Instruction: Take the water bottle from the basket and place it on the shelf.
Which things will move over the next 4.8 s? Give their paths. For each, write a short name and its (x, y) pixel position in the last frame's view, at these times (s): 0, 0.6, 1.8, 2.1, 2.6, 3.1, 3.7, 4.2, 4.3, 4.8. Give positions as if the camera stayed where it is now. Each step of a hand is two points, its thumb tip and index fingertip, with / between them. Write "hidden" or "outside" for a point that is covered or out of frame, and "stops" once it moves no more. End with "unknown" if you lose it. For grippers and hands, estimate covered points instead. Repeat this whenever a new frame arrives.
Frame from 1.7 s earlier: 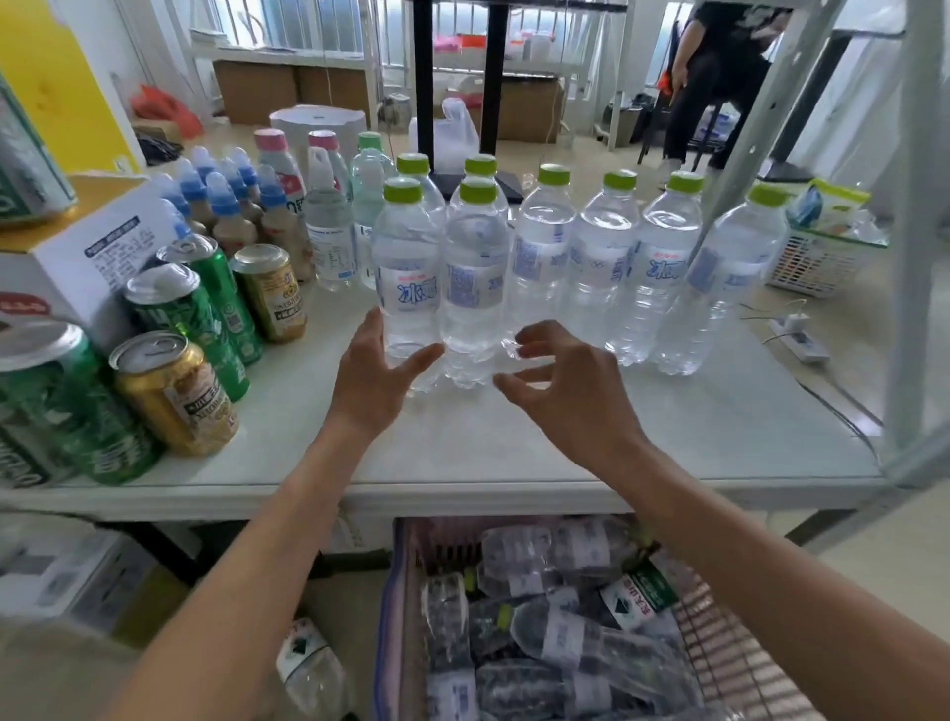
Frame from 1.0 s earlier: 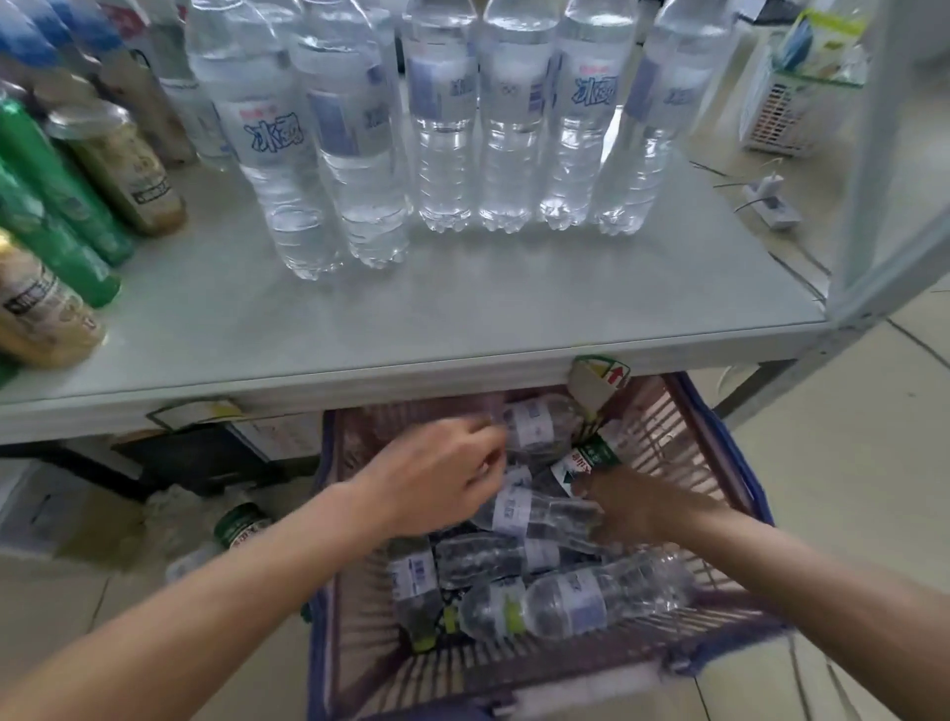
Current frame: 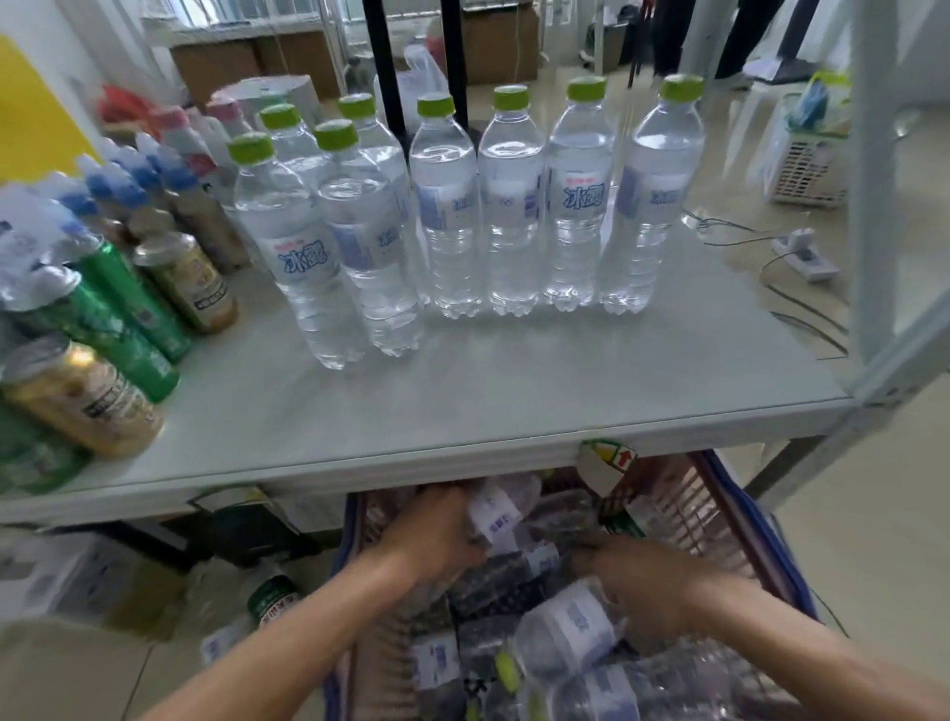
clear water bottle with lime cap: (487, 516) (471, 590) (478, 261) (459, 252) (451, 240) stops
clear water bottle with lime cap: (572, 632) (657, 413) (556, 266) (536, 252) (525, 239) stops
clear water bottle with lime cap: (487, 642) (487, 642) (487, 642) (487, 642) (487, 642) (487, 642) (553, 637) (553, 639) (553, 640) (545, 581)
clear water bottle with lime cap: (638, 691) (638, 691) (638, 691) (638, 691) (638, 691) (638, 691) (619, 702) (594, 615) (591, 587) (632, 380)
left hand: (489, 549)/(474, 519) (463, 635)/(442, 575) (511, 311)/(454, 299) (499, 339)/(429, 323) (469, 339)/(433, 323) (562, 504)/(539, 517) (497, 655)/(516, 611) (538, 650)/(541, 621) (553, 663)/(556, 592) (558, 616)/(511, 569)
right hand: (615, 623)/(567, 582) (639, 499)/(610, 420) (523, 336)/(567, 287) (513, 356)/(546, 313) (508, 339)/(528, 317) (560, 527)/(561, 535) outside/(618, 663) (652, 651)/(611, 599) (643, 638)/(599, 583) (688, 456)/(616, 376)

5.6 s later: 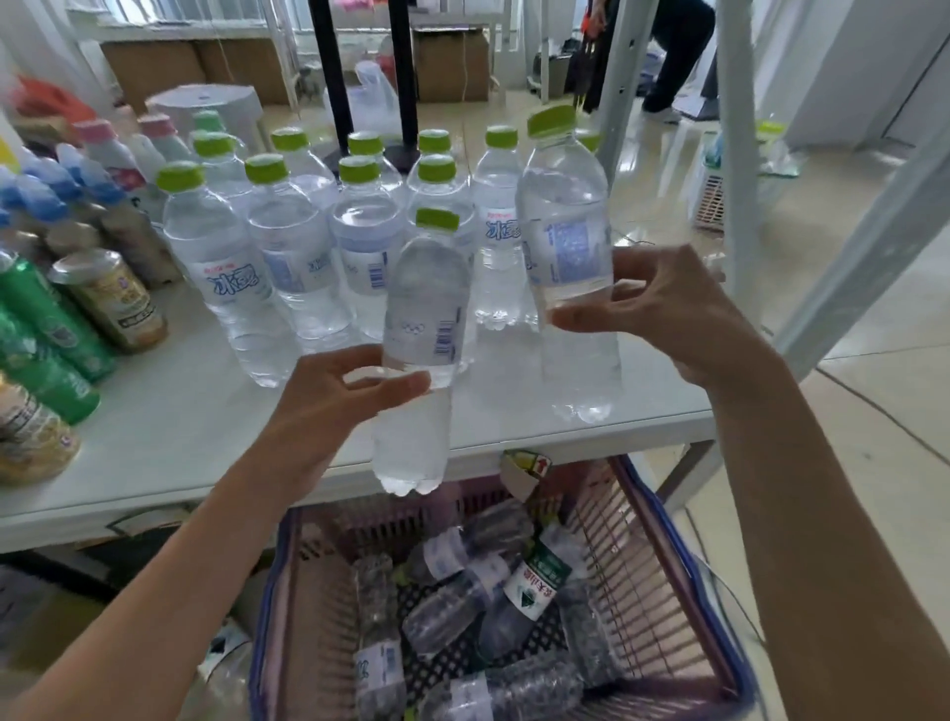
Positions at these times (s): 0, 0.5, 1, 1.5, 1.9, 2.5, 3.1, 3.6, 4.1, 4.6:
clear water bottle with lime cap: (423, 349) (494, 312) (514, 277) (513, 270) (511, 263) (513, 279) stops
clear water bottle with lime cap: (460, 599) (460, 599) (460, 599) (460, 599) (460, 599) (460, 599) (476, 587) (445, 606) (406, 631) (373, 623)
clear water bottle with lime cap: (588, 632) (588, 632) (588, 632) (588, 632) (588, 632) (588, 632) (587, 639) (608, 646) (620, 602) (477, 536)
left hand: (429, 384)/(426, 354) (516, 354)/(487, 327) (536, 326)/(488, 293) (534, 351)/(480, 351) (519, 349)/(491, 364) (435, 584)/(407, 604) (474, 635)/(452, 598) (451, 644)/(443, 607) (409, 665)/(367, 653) (362, 654)/(337, 653)
right hand: (562, 322)/(559, 269) (530, 325)/(544, 284) (546, 311)/(575, 270) (553, 328)/(580, 290) (549, 359)/(581, 317) (526, 547)/(538, 565) (543, 632)/(566, 612) (560, 617)/(589, 604) (602, 598)/(624, 604) (484, 531)/(474, 537)

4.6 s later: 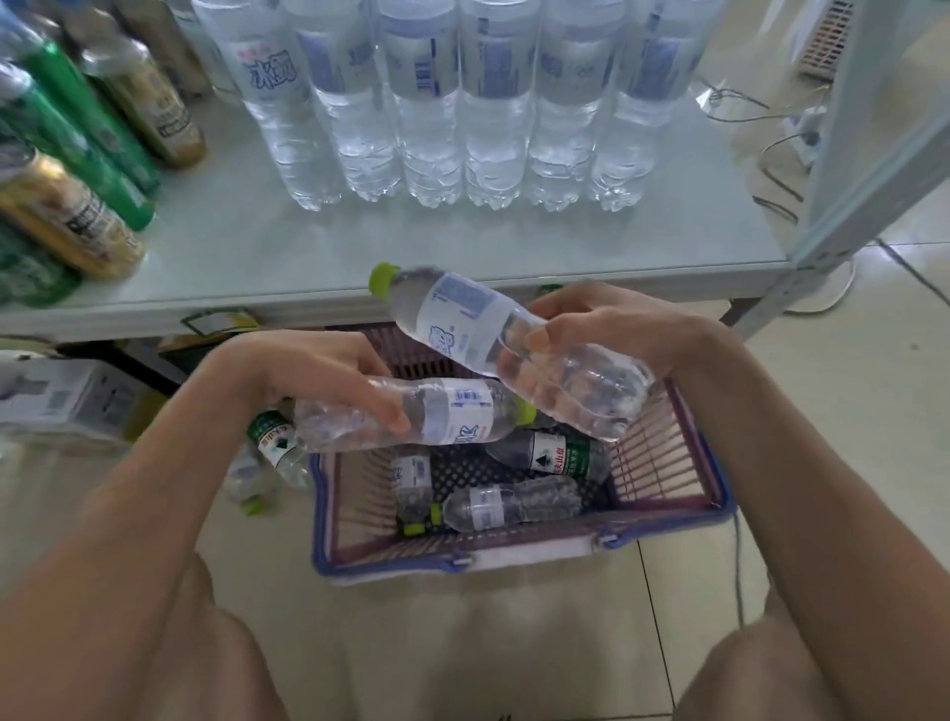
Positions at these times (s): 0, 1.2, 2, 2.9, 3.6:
clear water bottle with lime cap: (416, 413) (295, 135) (259, 121) stops
clear water bottle with lime cap: (512, 349) (363, 113) (325, 102) stops
clear water bottle with lime cap: (413, 485) (413, 485) (413, 485) (414, 459) (413, 488)
clear water bottle with lime cap: (509, 504) (509, 504) (509, 504) (506, 506) (498, 430)
left hand: (408, 426)/(386, 432) (346, 208)/(301, 162) (309, 249)/(262, 252) (430, 445)/(417, 425) (448, 460)/(437, 455)
right hand: (522, 335)/(509, 352) (350, 189)/(400, 140) (378, 251)/(410, 230) (523, 526)/(504, 492) (499, 455)/(488, 420)

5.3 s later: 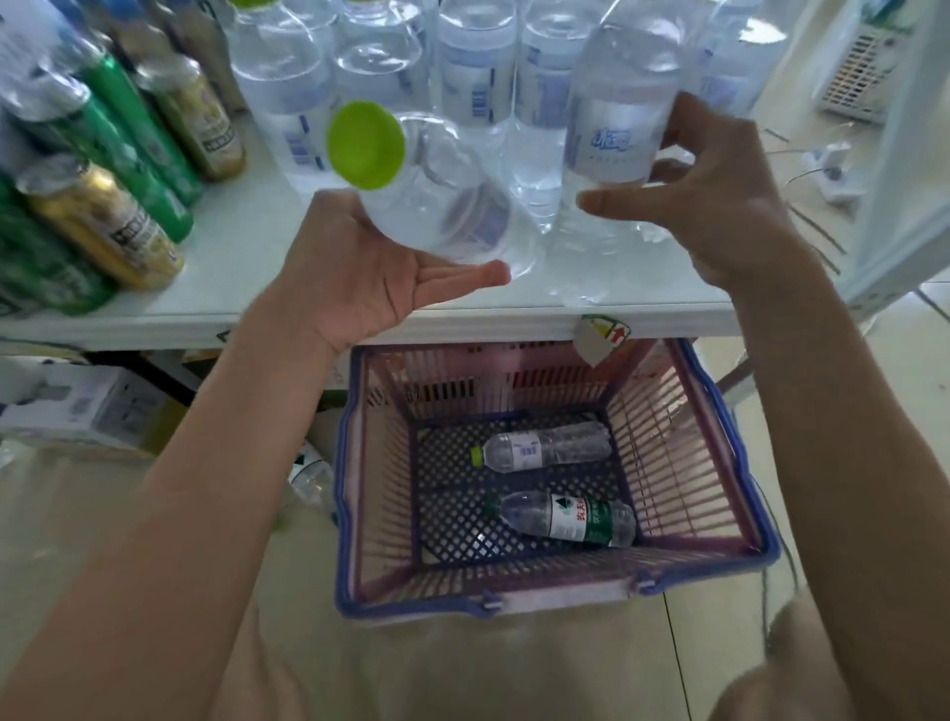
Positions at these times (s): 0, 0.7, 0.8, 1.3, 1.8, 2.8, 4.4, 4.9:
clear water bottle with lime cap: (442, 193) (509, 153) (510, 149) (485, 147) (480, 131) (493, 135) stops
clear water bottle with lime cap: (616, 149) (587, 142) (592, 144) (568, 149) (561, 137) (576, 147) stops
clear water bottle with lime cap: (543, 447) (543, 447) (543, 447) (543, 447) (543, 447) (537, 447) (593, 327) (679, 153)
water bottle with dark green cap and label: (561, 517) (561, 517) (561, 517) (561, 517) (561, 517) (561, 517) (746, 240) (781, 156)
left hand: (461, 204)/(486, 194) (537, 214)/(490, 175) (538, 201)/(494, 177) (526, 173)/(452, 192) (510, 192)/(437, 200) (497, 460)/(491, 431) (536, 332)/(555, 283) (657, 181)/(708, 113)
right hand: (583, 203)/(612, 121) (543, 187)/(597, 136) (542, 184)/(600, 133) (528, 201)/(603, 135) (523, 270)/(570, 255) (583, 513)/(579, 468) (735, 319)/(700, 272) (723, 238)/(725, 182)

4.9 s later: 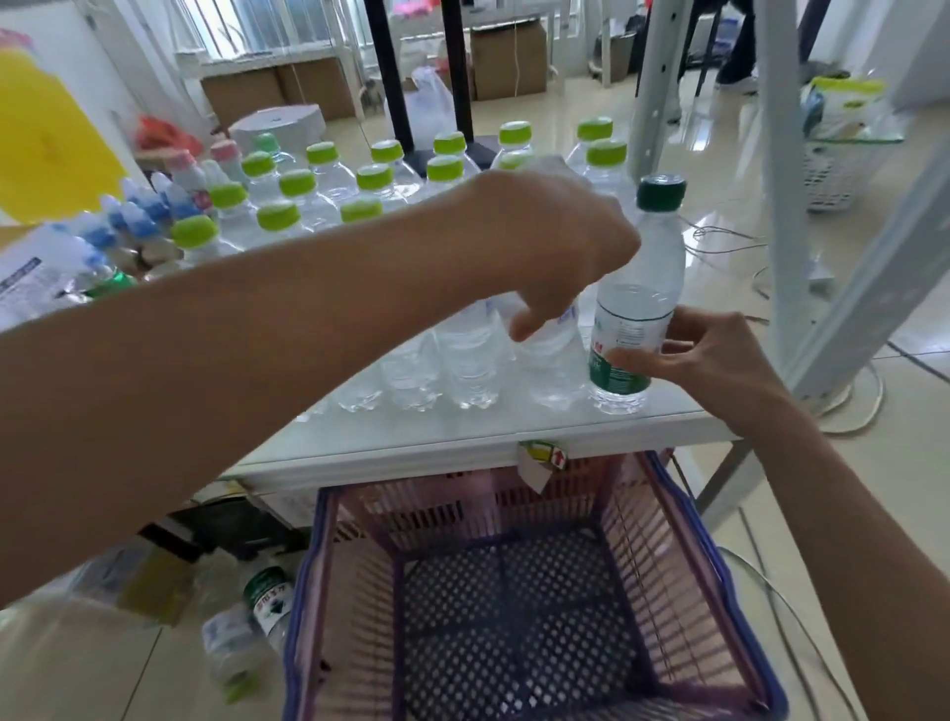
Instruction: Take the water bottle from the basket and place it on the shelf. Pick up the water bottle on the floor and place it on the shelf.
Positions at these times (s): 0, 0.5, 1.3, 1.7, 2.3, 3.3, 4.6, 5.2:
clear water bottle with lime cap: (546, 305) (541, 295) (537, 283) (536, 286) (532, 294) stops
water bottle with dark green cap and label: (635, 297) (627, 289) (619, 291) (614, 291) (588, 324) stops
clear water bottle with lime cap: (227, 627) (227, 627) hidden hidden hidden (211, 630) (148, 666) (196, 581)
water bottle with dark green cap and label: (272, 602) (272, 602) hidden hidden hidden (266, 625) (78, 579) (177, 407)
left hand: (539, 326)/(575, 266) (548, 280)/(568, 275) (549, 373)/(588, 337) (556, 427)/(574, 360) (405, 496)/(408, 501) (164, 632)/(221, 587) (131, 695)/(152, 637) (163, 639)/(184, 580)
right hand: (617, 365)/(621, 311) (604, 359)/(621, 314) (579, 360)/(615, 327) (574, 362)/(613, 325) (429, 516)/(470, 518) (242, 595)/(239, 595) (41, 626)/(58, 556) (130, 493)/(188, 464)

